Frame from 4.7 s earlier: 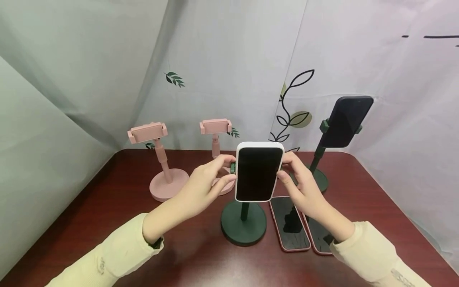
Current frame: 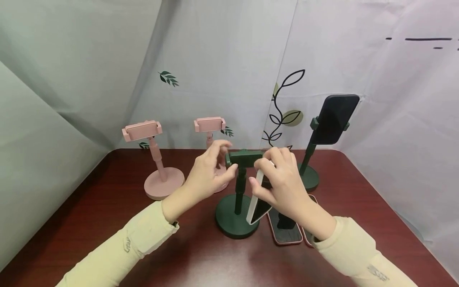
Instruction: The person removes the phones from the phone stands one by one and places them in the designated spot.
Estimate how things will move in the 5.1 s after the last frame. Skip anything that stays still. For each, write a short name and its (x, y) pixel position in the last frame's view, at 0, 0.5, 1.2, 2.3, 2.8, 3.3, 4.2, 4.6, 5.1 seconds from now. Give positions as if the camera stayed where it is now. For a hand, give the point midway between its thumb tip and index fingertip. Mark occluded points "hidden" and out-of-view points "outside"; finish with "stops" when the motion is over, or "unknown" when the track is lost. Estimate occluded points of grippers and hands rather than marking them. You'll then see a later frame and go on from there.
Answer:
phone in white case: (262, 194) (293, 183) (341, 199) (340, 213) (343, 222) stops
dark green phone stand: (240, 191) (240, 192) (240, 192) (240, 191) (240, 191) (240, 191) (241, 189) (241, 190) (248, 176)
left hand: (232, 158) (256, 157) stops
right hand: (252, 171) (289, 154) (321, 171) (319, 188) (320, 197) (317, 197) (272, 199) (258, 215) (256, 221)

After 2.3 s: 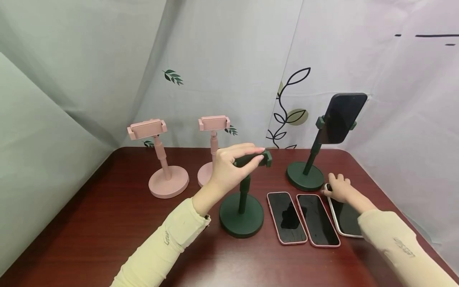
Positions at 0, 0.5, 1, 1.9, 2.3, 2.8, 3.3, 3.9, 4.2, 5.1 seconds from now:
phone in white case: (346, 214) (348, 222) stops
dark green phone stand: (245, 191) (244, 190) (244, 190) (245, 189) (245, 189) (252, 175) (260, 151) (264, 151) stops
right hand: (324, 188) (325, 197) (322, 197) (276, 198) (262, 214) (260, 220) (260, 219) (260, 219) (256, 216) (275, 188)

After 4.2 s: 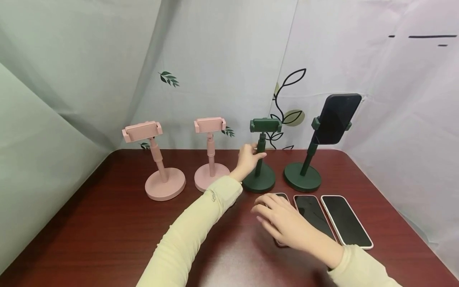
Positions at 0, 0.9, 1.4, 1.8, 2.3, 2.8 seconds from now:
phone in black case: (336, 119) (336, 119) (336, 119) (336, 119) (338, 117) (334, 110)
dark green phone stand: (311, 151) (311, 151) (311, 151) (310, 152) (313, 149) (297, 154)
left hand: (264, 151) (265, 154) (303, 139) (315, 129) (316, 132) (298, 128)
right hand: (252, 218) (271, 190) (361, 111) unknown

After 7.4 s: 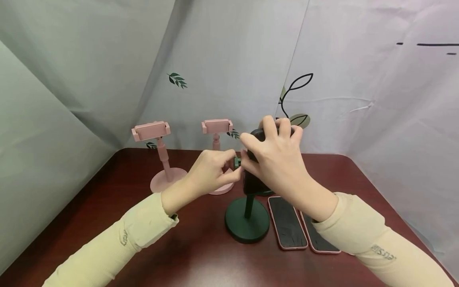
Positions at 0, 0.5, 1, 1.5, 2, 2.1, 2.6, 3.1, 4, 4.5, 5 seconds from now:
phone in black case: (266, 162) (265, 163) (264, 163) (265, 163) (269, 164) (270, 165) (309, 165) (337, 173) (377, 222) (378, 226) (380, 230)
left hand: (232, 168) (233, 168) (239, 167) (242, 169) (248, 165) (254, 158) (266, 159) stops
right hand: (246, 146) (245, 147) (246, 146) (248, 142) (261, 133) (269, 131) (322, 126) (327, 144) (352, 195) unknown

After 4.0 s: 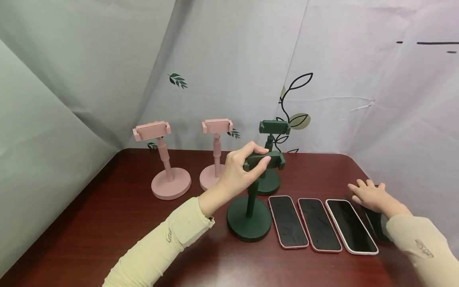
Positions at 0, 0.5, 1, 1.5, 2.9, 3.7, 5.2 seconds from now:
dark green phone stand: (252, 195) (252, 195) (252, 195) (252, 195) (263, 178) (309, 160) (312, 156)
left hand: (266, 157) (266, 157) (266, 158) (259, 157) (269, 170) (313, 149) (308, 145)

